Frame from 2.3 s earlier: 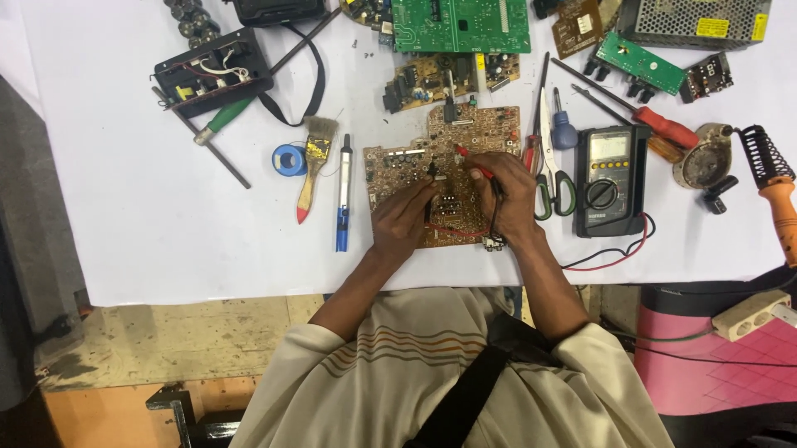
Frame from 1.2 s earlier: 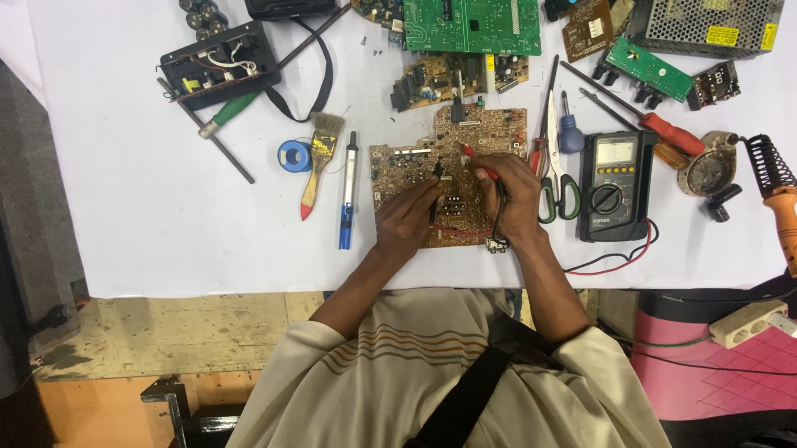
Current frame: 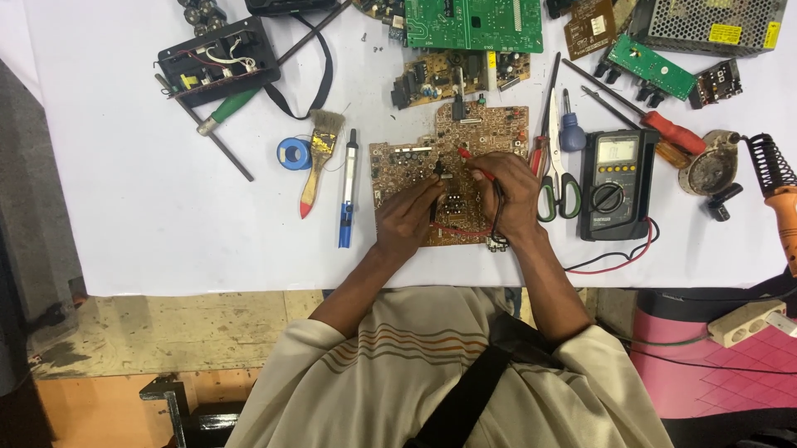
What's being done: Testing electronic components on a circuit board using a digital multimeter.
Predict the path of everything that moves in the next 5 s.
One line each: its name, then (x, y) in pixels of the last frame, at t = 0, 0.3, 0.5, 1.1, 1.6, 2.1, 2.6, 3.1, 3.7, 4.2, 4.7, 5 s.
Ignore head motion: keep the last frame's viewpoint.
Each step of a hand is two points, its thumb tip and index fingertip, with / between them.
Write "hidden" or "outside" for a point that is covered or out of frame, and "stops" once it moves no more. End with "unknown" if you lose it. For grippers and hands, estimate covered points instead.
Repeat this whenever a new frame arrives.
red multimeter probe: (482, 169) (481, 166) (480, 166) (479, 156) (476, 153) (475, 153) (475, 152) (476, 151) (500, 154) (528, 145) stops
right hand: (474, 169)/(466, 164) (475, 168)/(468, 163) (476, 169)/(469, 164) (478, 159)/(465, 148) (477, 154)/(462, 142) (472, 154)/(460, 147) (474, 155)/(462, 147) (473, 155)/(463, 148) (499, 153)/(486, 147) (527, 143)/(514, 139) stops

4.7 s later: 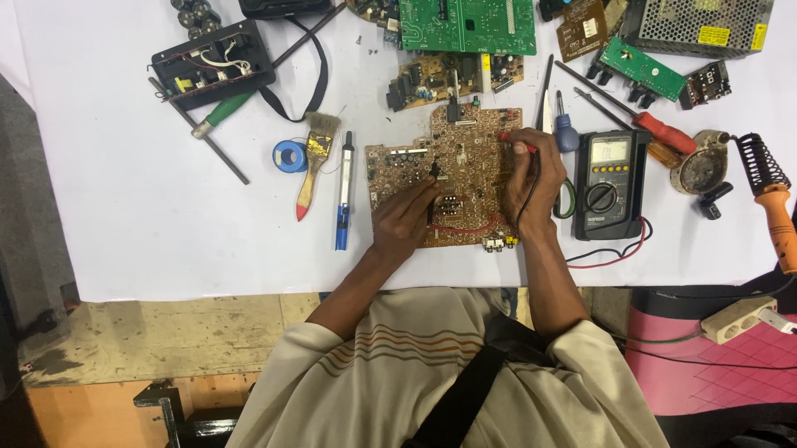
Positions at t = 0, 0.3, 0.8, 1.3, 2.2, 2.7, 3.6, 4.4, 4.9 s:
red multimeter probe: (523, 144) (522, 145) (487, 178) (480, 180) (480, 177) (477, 182) (471, 186) stops
right hand: (520, 141)/(507, 139) (519, 142)/(507, 140) (483, 178)/(472, 173) (477, 181)/(467, 174) (476, 180)/(468, 172) (472, 183)/(463, 174) (462, 187)/(457, 179) stops

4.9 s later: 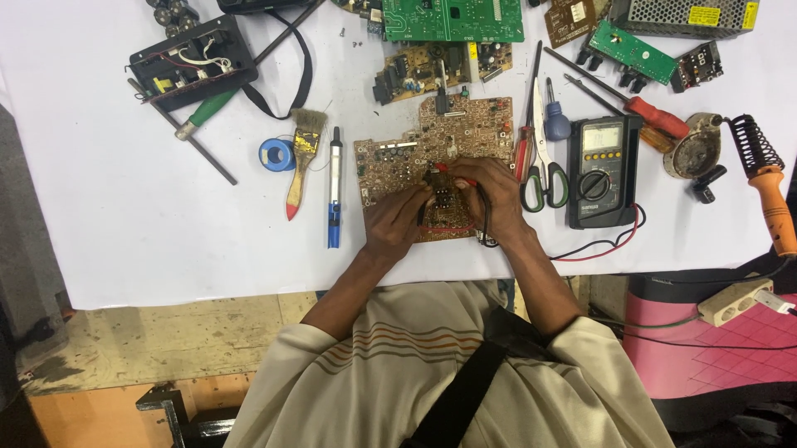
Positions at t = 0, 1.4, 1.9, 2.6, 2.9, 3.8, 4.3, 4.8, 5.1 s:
red multimeter probe: (462, 177) (475, 170) (494, 129) (494, 129) (494, 129) (488, 133) (481, 144) (442, 184) (440, 187)
left hand: (417, 203)/(431, 190) (426, 202)/(439, 189) (433, 200)/(442, 191) (434, 199)/(441, 192) (435, 201)/(442, 192) (430, 200)/(438, 193) stops
right hand: (455, 178)/(450, 175) (471, 173)/(459, 167) (606, 185)/(613, 197) (598, 187)/(607, 192) (601, 190)/(609, 192) (504, 141)/(500, 131) (495, 154)/(491, 150) (484, 209)/(440, 189) (490, 204)/(439, 184)

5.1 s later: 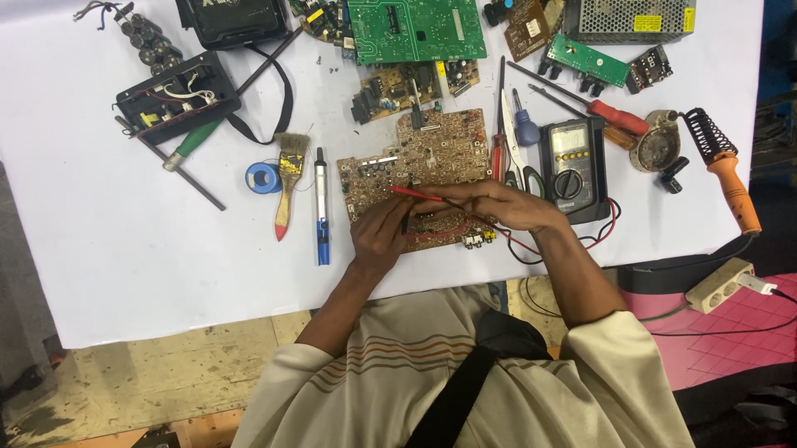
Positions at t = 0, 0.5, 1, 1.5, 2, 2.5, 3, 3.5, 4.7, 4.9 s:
red multimeter probe: (420, 194) (422, 213) (444, 182) (443, 182) (452, 180) (452, 184) (454, 176) stops
right hand: (469, 207)/(419, 192) (461, 229)/(427, 212) (447, 215)/(436, 187) (435, 191)/(433, 189) (443, 190)/(434, 171) (444, 186)/(433, 179) (446, 181)/(435, 173) stops

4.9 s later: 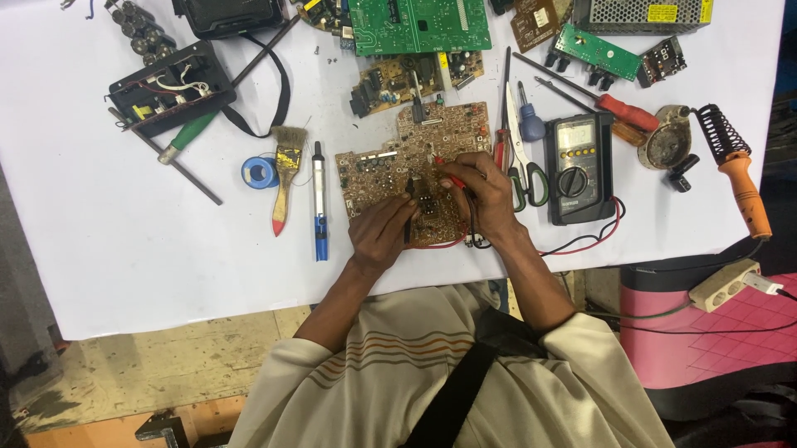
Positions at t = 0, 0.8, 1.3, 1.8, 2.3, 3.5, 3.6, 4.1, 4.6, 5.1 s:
left hand: (415, 209)/(417, 203) (408, 206)/(415, 197) (414, 207)/(418, 199) (411, 206)/(421, 197) (412, 208)/(421, 196) (407, 208)/(412, 195) (404, 207)/(413, 193) (396, 206)/(408, 191) stops
right hand: (444, 175)/(439, 167) (442, 174)/(437, 170) (435, 178)/(432, 173) (436, 179)/(432, 175) (437, 177)/(431, 174) (443, 180)/(432, 178) (437, 187)/(432, 181) (434, 187)/(428, 180) stops

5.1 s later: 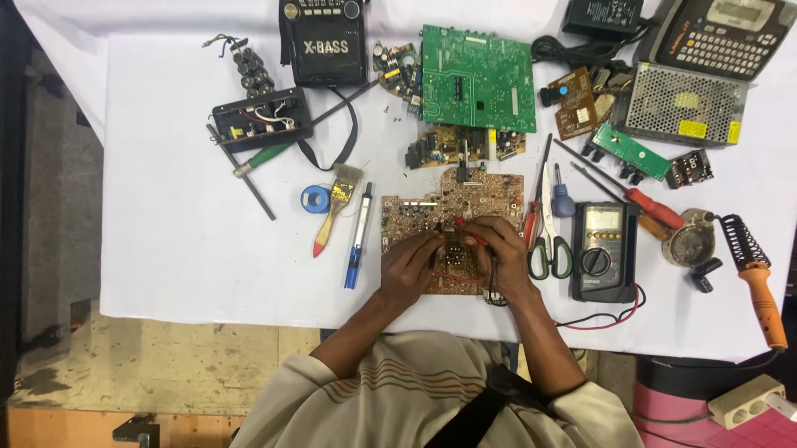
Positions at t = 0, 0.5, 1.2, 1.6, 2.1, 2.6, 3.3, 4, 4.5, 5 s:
left hand: (434, 246)/(442, 236) (437, 250)/(441, 236) (437, 262)/(443, 245) (440, 258)/(447, 246) (440, 258)/(447, 246) (437, 256)/(446, 244) (442, 259)/(446, 241) (445, 262)/(449, 249) (443, 264)/(449, 251) (442, 268)/(451, 252)

